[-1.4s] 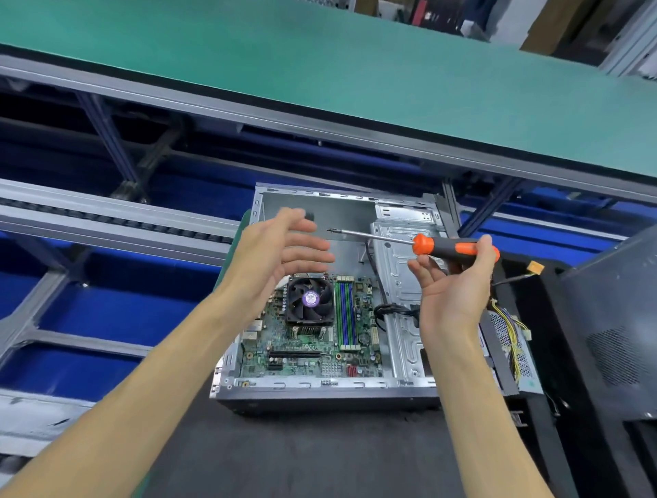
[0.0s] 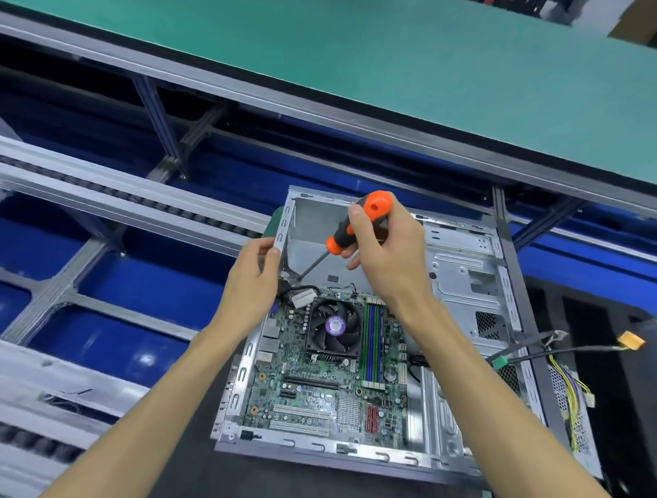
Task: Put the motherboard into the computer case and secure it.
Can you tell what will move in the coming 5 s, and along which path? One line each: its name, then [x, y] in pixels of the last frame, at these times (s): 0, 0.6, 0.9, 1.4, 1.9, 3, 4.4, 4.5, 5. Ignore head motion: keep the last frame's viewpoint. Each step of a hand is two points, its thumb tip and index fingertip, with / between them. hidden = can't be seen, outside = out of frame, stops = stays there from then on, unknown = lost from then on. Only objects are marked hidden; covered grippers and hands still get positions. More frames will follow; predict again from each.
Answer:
orange and black screwdriver: [337, 243] [316, 247] [312, 249] [308, 252] [301, 246] [299, 233] [302, 244] [301, 243] [309, 238]
left hand: [274, 248]/[276, 239] [273, 246]/[280, 238] [274, 247]/[279, 237] [275, 246]/[279, 237] [270, 233]/[278, 221] [317, 231]/[306, 221] [317, 226]/[277, 231] [320, 226]/[275, 229] [320, 233]/[297, 231]
right hand: [353, 204]/[361, 224] [318, 220]/[328, 231] [312, 223]/[323, 233] [308, 228]/[317, 235] [274, 237]/[317, 236] [284, 257]/[288, 242] [287, 266]/[288, 250] [291, 267]/[289, 253] [296, 261]/[296, 251]

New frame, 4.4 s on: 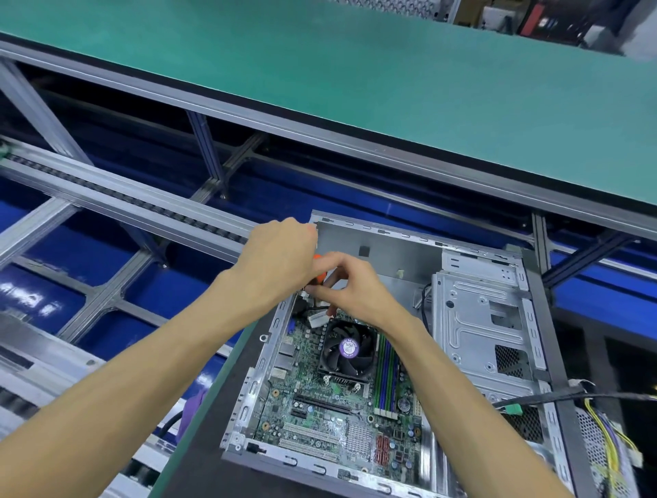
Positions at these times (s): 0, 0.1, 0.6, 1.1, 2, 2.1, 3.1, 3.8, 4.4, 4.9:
orange and black screwdriver: [318, 267] [318, 266] [326, 261] [325, 266] [333, 262] [330, 260] [330, 265] [329, 263] [323, 259] [391, 262]
left hand: [333, 250]/[294, 254] [336, 250]/[294, 252] [336, 257]/[314, 254] [325, 270]/[335, 265] [351, 261]/[332, 236] [347, 251]/[316, 237] [327, 271]/[342, 271] [328, 264]/[335, 263] [334, 259]/[316, 250] [396, 239]/[387, 248]
right hand: [304, 287]/[305, 271] [308, 288]/[306, 274] [312, 282]/[313, 273] [309, 280]/[316, 276] [316, 280]/[314, 279] [311, 282]/[310, 280] [313, 283]/[314, 278] [311, 283]/[314, 277] [306, 286]/[310, 272] [372, 263]/[379, 257]

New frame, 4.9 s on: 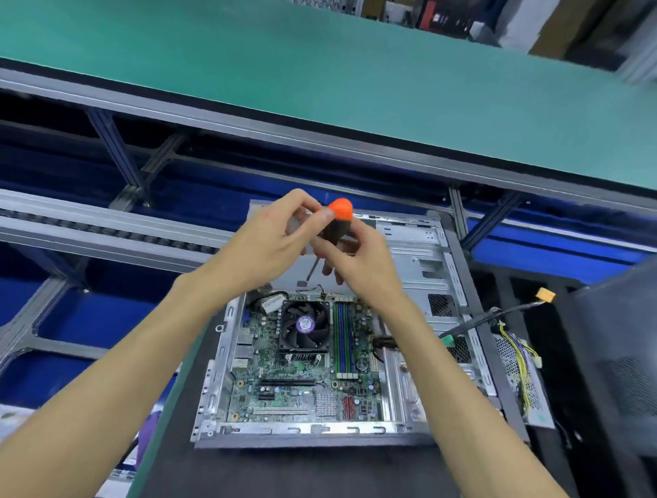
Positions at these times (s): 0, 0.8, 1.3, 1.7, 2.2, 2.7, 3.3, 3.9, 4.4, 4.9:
orange and black screwdriver: [331, 233] outside outside outside outside outside outside [553, 381] [461, 320] [444, 295]
small metal screw: hidden hidden hidden hidden hidden hidden [607, 461] [429, 372] [355, 317] [345, 301]
left hand: [331, 209]/[325, 220] [572, 465]/[596, 484] outside outside outside outside [594, 459]/[606, 456] [417, 371]/[431, 367] [347, 319]/[358, 315] [339, 298]/[347, 292]
right hand: [314, 238]/[319, 232] outside outside outside outside outside outside [608, 366]/[584, 376] [503, 308]/[487, 308] [481, 278]/[469, 285]

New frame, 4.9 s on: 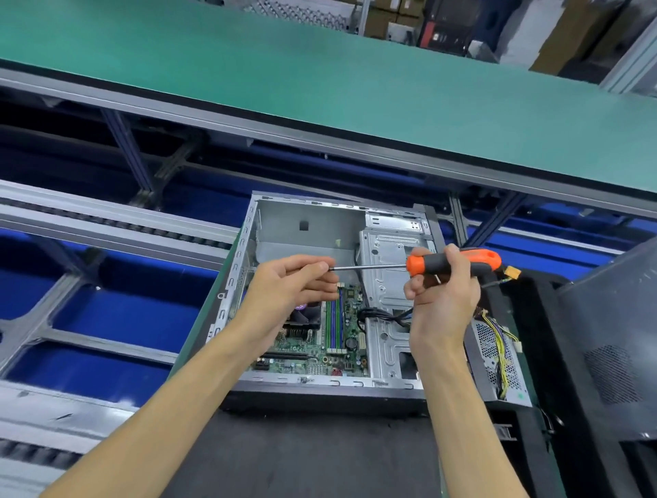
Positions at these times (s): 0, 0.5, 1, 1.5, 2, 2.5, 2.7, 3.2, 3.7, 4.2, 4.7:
orange and black screwdriver: [416, 265] [337, 263] [264, 305] [247, 318] [247, 318] [245, 310] [245, 315] [241, 301] stops
small metal screw: [330, 269] [276, 302] hidden hidden hidden hidden hidden hidden hidden hidden hidden
left hand: [323, 265]/[332, 262] [232, 259]/[238, 253] [231, 278]/[231, 276] [231, 279]/[231, 276] [231, 279]/[232, 276] [230, 279]/[232, 276] [230, 278]/[232, 276] [264, 296]/[240, 290] [259, 305]/[238, 288] [258, 294]/[226, 286] [248, 301]/[244, 294]
right hand: [446, 248]/[438, 256] [352, 235]/[352, 242] [257, 299]/[269, 287] [237, 318]/[245, 301] [237, 321]/[243, 304] [229, 324]/[236, 303] [231, 330]/[231, 309] [229, 328]/[233, 314] [227, 333]/[239, 312] [229, 327]/[235, 306] [231, 327]/[229, 311]

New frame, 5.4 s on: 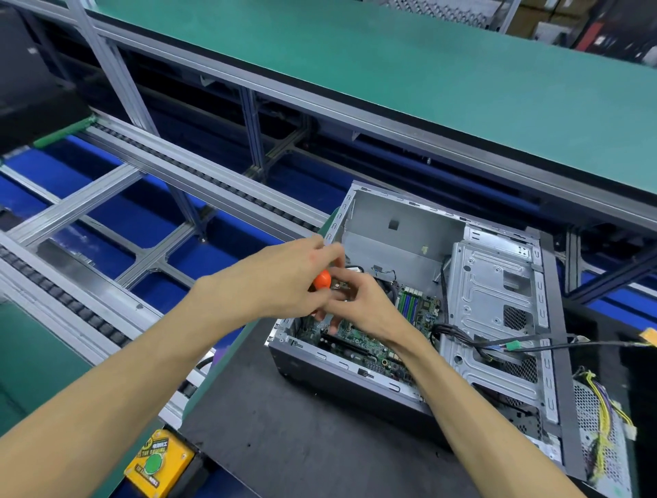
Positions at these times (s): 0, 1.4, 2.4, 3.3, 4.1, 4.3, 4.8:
orange and black screwdriver: [321, 282] [324, 286] outside outside outside outside outside
left hand: [340, 289]/[336, 271] [340, 293]/[335, 268] [630, 381]/[639, 395] outside outside outside outside
right hand: [314, 300]/[311, 287] [312, 309]/[310, 293] outside outside outside outside outside

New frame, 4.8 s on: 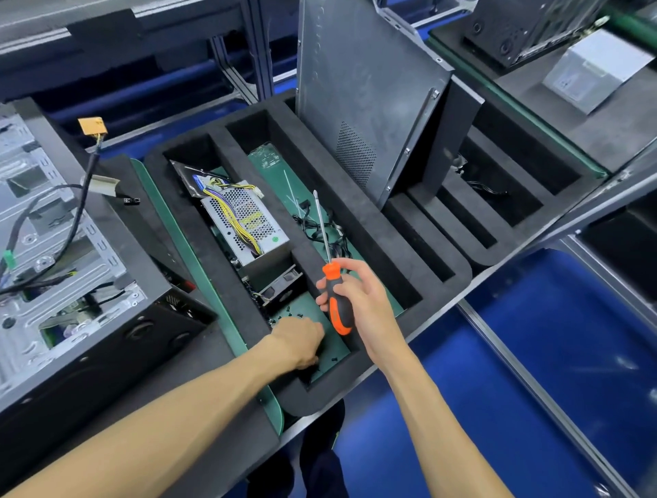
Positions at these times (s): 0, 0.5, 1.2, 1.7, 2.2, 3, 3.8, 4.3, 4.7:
orange and black screwdriver: [332, 270] [336, 270] [314, 241] [290, 234] [326, 254] [326, 250] [104, 294] outside outside
left hand: [312, 352]/[306, 334] [308, 347]/[312, 345] [301, 294]/[288, 298] [269, 295]/[273, 294] [298, 309]/[307, 293] [302, 307]/[303, 302] outside outside outside
right hand: [334, 287]/[326, 267] [339, 286]/[331, 267] [318, 259]/[307, 239] [294, 253]/[280, 232] [329, 270]/[319, 251] [328, 264]/[319, 247] [107, 307]/[99, 297] outside outside

